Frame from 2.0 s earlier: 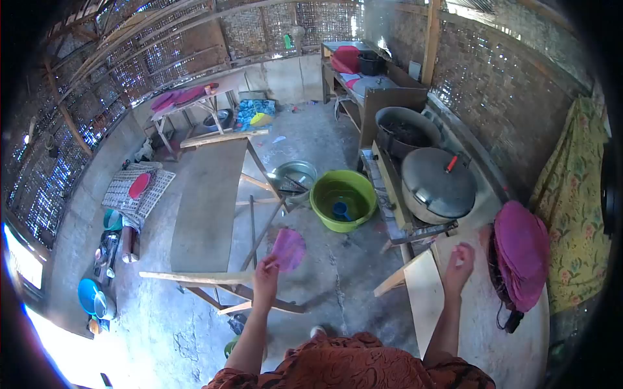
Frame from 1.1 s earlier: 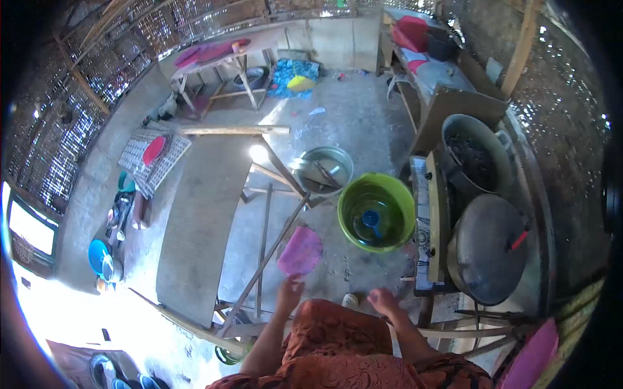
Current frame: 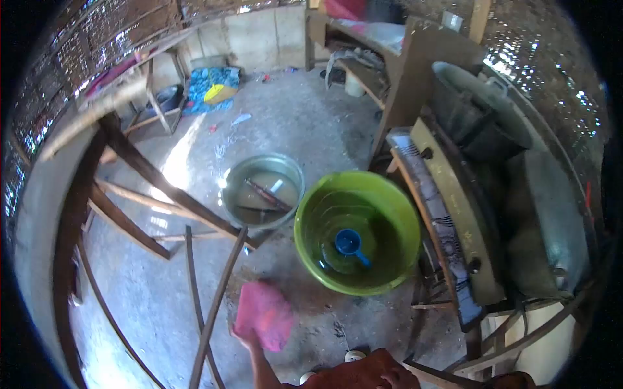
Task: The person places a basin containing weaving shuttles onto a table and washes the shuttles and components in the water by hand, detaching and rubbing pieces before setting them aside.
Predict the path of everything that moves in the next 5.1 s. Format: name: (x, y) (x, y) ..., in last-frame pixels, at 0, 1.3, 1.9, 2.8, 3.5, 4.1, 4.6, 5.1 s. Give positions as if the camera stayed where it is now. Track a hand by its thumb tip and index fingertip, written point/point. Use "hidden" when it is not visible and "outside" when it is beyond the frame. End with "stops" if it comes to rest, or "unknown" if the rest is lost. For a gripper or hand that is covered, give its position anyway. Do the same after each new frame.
grey-green basin with pale blue rim: (263, 192) (263, 192) (263, 192) (264, 189) (267, 201) (282, 143) (411, 105) (602, 184)
brown wooden shuttle with white tube: (268, 195) (268, 195) (268, 195) (268, 195) (269, 190) (286, 125) (430, 72) hidden
dark wooden shuttle with pale tube: (261, 209) (261, 209) (261, 209) (261, 209) (264, 202) (276, 128) (439, 58) hidden

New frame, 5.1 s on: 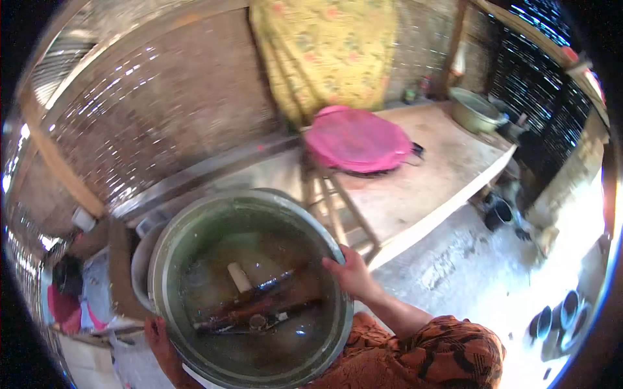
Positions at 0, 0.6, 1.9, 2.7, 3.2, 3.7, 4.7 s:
grey-green basin with pale blue rim: (251, 290) (443, 188) (449, 147) (459, 136) stops
brown wooden shuttle with white tube: (249, 299) (467, 176) (470, 131) stops
dark wooden shuttle with pale tube: (261, 322) (450, 208) (451, 164) stops
wooden shuttle with brass tube: hidden hidden hidden (489, 106) (495, 106) (459, 117) (446, 135)
wooden shuttle with pink peg: hidden (495, 140) (495, 140) (492, 102) (507, 91) (493, 93) (480, 137)
left hand: (161, 321)/(162, 322) (408, 155)/(404, 156) (440, 116)/(437, 120) (498, 118)/(491, 111) (484, 111)/(480, 110) (460, 120)/(456, 120) (446, 134)/(443, 137)
right hand: (325, 260)/(327, 257) (514, 166)/(510, 173) (495, 126)/(494, 130) (504, 111)/(499, 114) (494, 84)/(491, 76) (468, 83)/(467, 76) (448, 129)/(446, 131)

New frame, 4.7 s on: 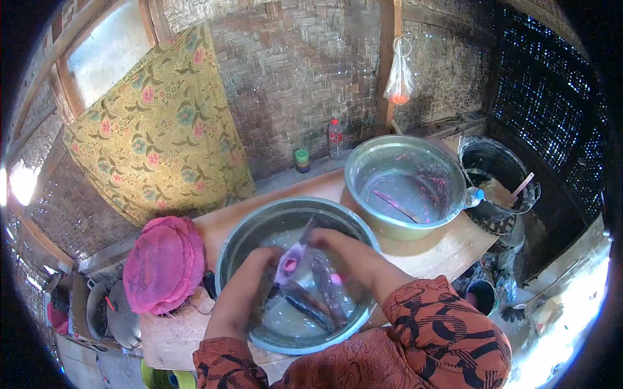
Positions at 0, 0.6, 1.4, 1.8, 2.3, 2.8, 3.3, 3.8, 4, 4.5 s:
wooden shuttle with brass tube: (291, 261) (276, 289) (278, 311) (274, 315) (265, 289) (265, 281) (258, 286) stops
left hand: (279, 266)/(281, 265) (296, 256)/(299, 254) (281, 270)/(286, 267) (286, 268)/(284, 260) (277, 283)/(275, 272) (273, 277)/(273, 272) (278, 282)/(276, 274) stops
right hand: (305, 247)/(305, 247) (234, 262)/(239, 263) (224, 296)/(228, 292) (204, 296)/(209, 291) (294, 206)/(298, 198) (352, 221)/(355, 215) (368, 250)/(372, 243) (378, 261)/(369, 265) (381, 257)/(373, 265) (351, 211)/(354, 218)

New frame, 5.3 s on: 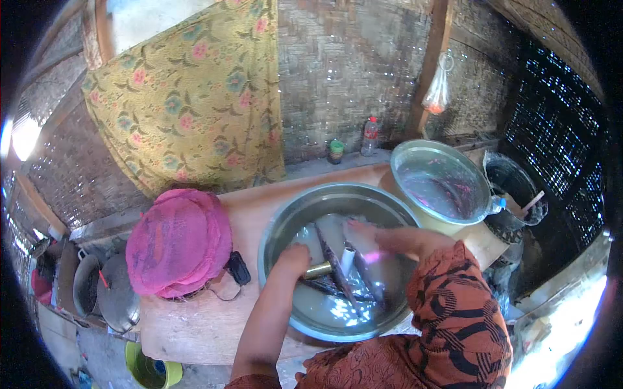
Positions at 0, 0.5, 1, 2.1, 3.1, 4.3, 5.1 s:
left hand: (308, 256)/(307, 252) (321, 245)/(323, 241) (318, 242)/(318, 235) (299, 297)/(298, 292) (304, 294)/(297, 288) (272, 251)/(275, 243) (278, 265)/(280, 258)
right hand: (349, 242)/(339, 232) (362, 203)/(364, 205) (316, 213)/(317, 211) (387, 319)/(380, 319) (414, 258)/(409, 243) (258, 259)/(261, 257) (266, 210)/(270, 210)

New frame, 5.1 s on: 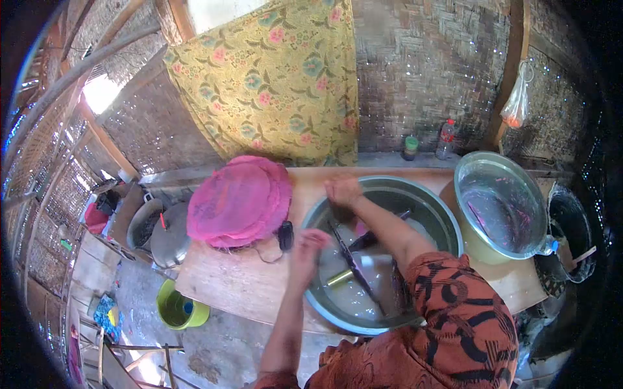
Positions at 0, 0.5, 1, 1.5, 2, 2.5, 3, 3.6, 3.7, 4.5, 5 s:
thin pink-stained stick: (478, 219) (478, 219) (478, 219) (478, 219) (478, 219) (478, 219) (478, 219) (484, 224) (484, 221) (359, 230) (373, 219)
left hand: (310, 239)/(315, 234) (334, 252)/(334, 246) (334, 252)/(332, 244) (336, 255)/(334, 247) (335, 265)/(333, 258) (351, 297)/(350, 292) (374, 270)/(376, 266) (383, 260)/(374, 258) (392, 254)/(385, 253) (363, 231)/(356, 229) (363, 222)/(352, 225)
right hand: (321, 190)/(325, 190) (347, 190)/(352, 186) (322, 199)/(319, 204) (380, 186)/(375, 174) (376, 211)/(358, 200) (409, 312)/(411, 310) (398, 277)/(401, 277) (487, 234)/(487, 232) (489, 227)/(488, 224) (360, 239)/(359, 236) (386, 233)/(383, 230)

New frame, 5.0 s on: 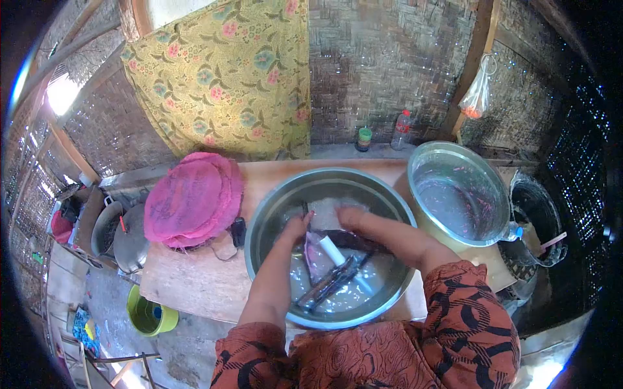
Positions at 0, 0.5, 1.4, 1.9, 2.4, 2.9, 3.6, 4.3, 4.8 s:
brown wooden shuttle with white tube: (329, 279) (329, 279) (330, 250) (338, 238) (335, 221) (314, 215) (312, 245) (320, 244) (335, 249)
thin pink-stained stick: (324, 212) (333, 214) (361, 220) stops
left hand: (314, 214)/(304, 218) (335, 270)/(324, 259) (312, 264)/(299, 250) (320, 259)/(310, 241) (341, 246)/(326, 231) (313, 253)/(307, 239) (286, 258)/(280, 250) (297, 239)/(296, 238) (289, 217)/(287, 219)
right hand: (339, 225)/(336, 222) (323, 216)/(323, 213) (346, 248)/(341, 232) (362, 235)/(353, 214) (345, 255)/(337, 228) (346, 197)/(343, 203) (328, 232)/(341, 239) (316, 233)/(321, 238) (321, 229)/(319, 232)

